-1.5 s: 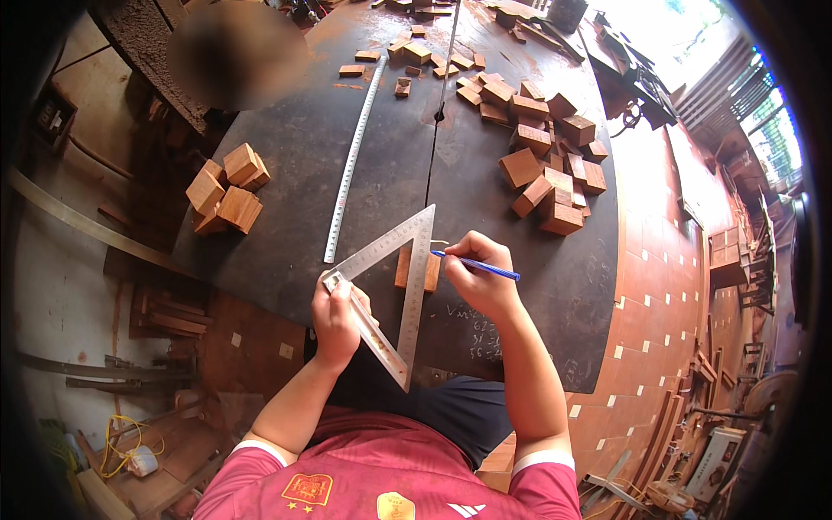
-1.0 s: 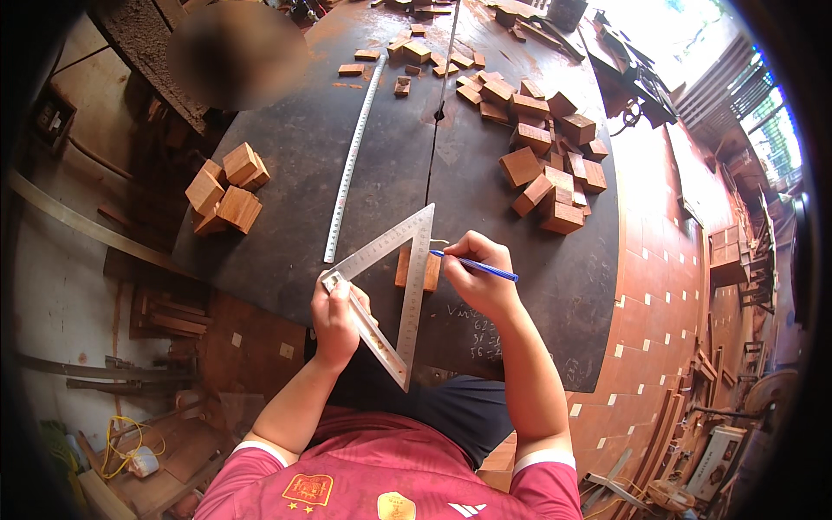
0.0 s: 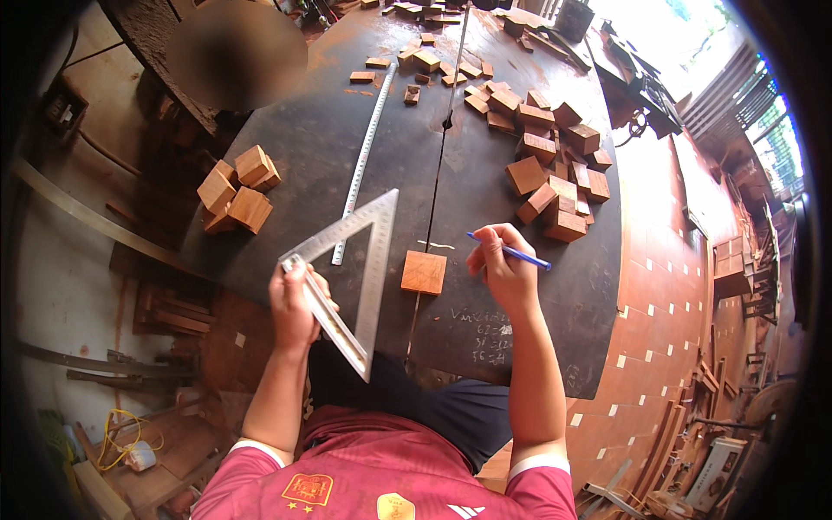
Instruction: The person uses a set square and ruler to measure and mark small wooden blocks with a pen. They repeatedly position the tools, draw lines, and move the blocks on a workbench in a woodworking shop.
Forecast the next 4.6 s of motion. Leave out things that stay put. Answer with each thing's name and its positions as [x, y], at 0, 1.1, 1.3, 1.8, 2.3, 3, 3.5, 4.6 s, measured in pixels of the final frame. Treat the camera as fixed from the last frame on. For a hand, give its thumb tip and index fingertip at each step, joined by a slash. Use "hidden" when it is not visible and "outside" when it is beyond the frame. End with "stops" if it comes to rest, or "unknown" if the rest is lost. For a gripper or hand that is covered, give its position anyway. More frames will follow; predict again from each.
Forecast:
metal triangular set square: [343, 229] [371, 218] stops
blue pen: [510, 251] [458, 291] [472, 270] [558, 237] [581, 238] [575, 242] [526, 243] [538, 238]
small wooden block: [424, 273] [384, 310] [282, 281] [220, 267] [222, 259] [237, 261] [237, 254] [230, 251]
small wooden block: [566, 226] [566, 226] [566, 226] [566, 225] [567, 224] [528, 248] [492, 252] [491, 253]
left hand: [296, 260]/[311, 267] [395, 339]/[377, 289] [295, 301]/[277, 272] [228, 274]/[208, 255] [231, 264]/[203, 249] [253, 271]/[221, 257] [208, 253]/[234, 258] [330, 263]/[294, 235]
right hand: [475, 233]/[474, 238] [426, 319]/[421, 278] [441, 256]/[437, 252] [522, 219]/[554, 214] [553, 223]/[588, 218] [552, 223]/[537, 219] [494, 239]/[516, 226] [496, 238]/[524, 209]

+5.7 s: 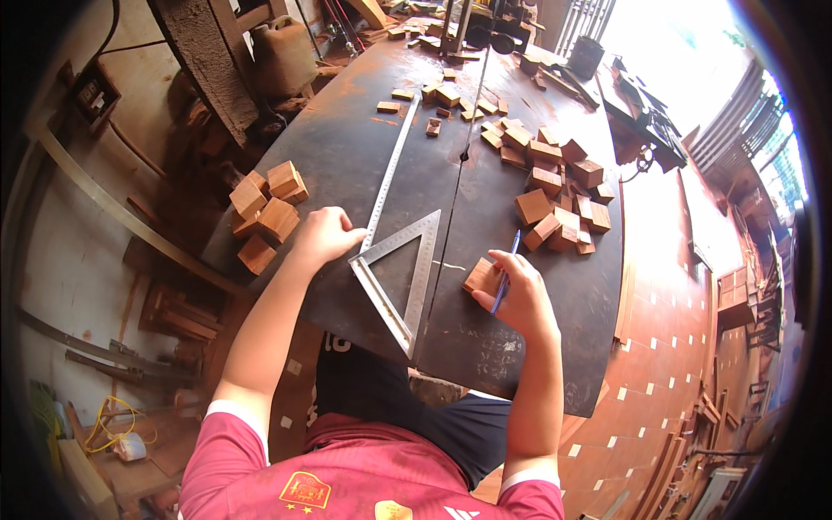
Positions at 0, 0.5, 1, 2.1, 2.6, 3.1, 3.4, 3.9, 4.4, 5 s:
blue pen: [506, 273] [471, 294] [454, 299] [464, 290] [465, 293] [465, 294] [465, 295] [485, 297] [467, 312] [467, 318]
long steel ruler: [391, 169] [392, 168] [393, 166] [421, 190] [427, 188] [431, 198] [430, 199] [430, 201] stops
small wooden block: [485, 279] [454, 307] [436, 305] [432, 295] stops
left hand: [362, 234]/[344, 232] [365, 235]/[358, 233] [365, 238]/[353, 237] [407, 264]/[403, 268] [411, 263]/[408, 267] [416, 268]/[411, 272] stops
right hand: [479, 295]/[492, 255] [454, 326]/[453, 282] [433, 326]/[434, 286] [446, 319]/[446, 274] [448, 322]/[444, 276] unknown

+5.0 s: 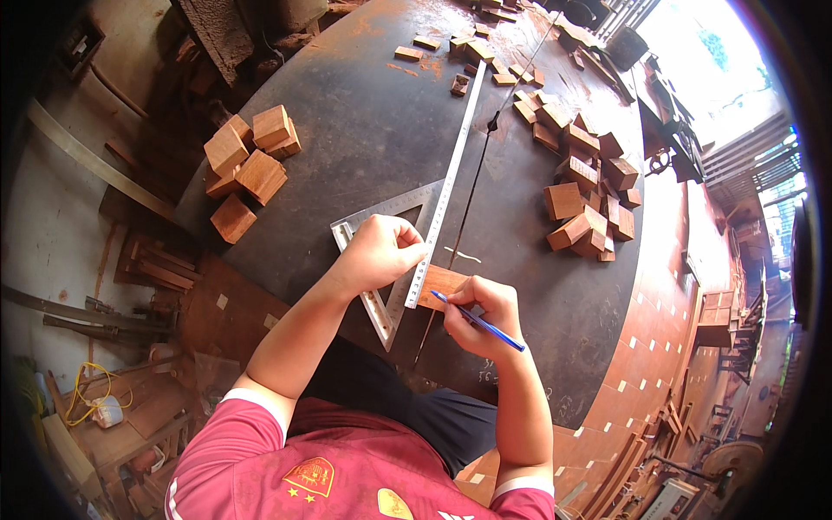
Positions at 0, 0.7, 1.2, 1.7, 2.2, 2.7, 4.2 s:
right hand: [448, 303]/[458, 304] [442, 305]/[454, 303] [437, 305]/[449, 304] [441, 303]/[450, 303] [441, 301]/[448, 302] [442, 301]/[451, 303] [440, 286]/[453, 295]

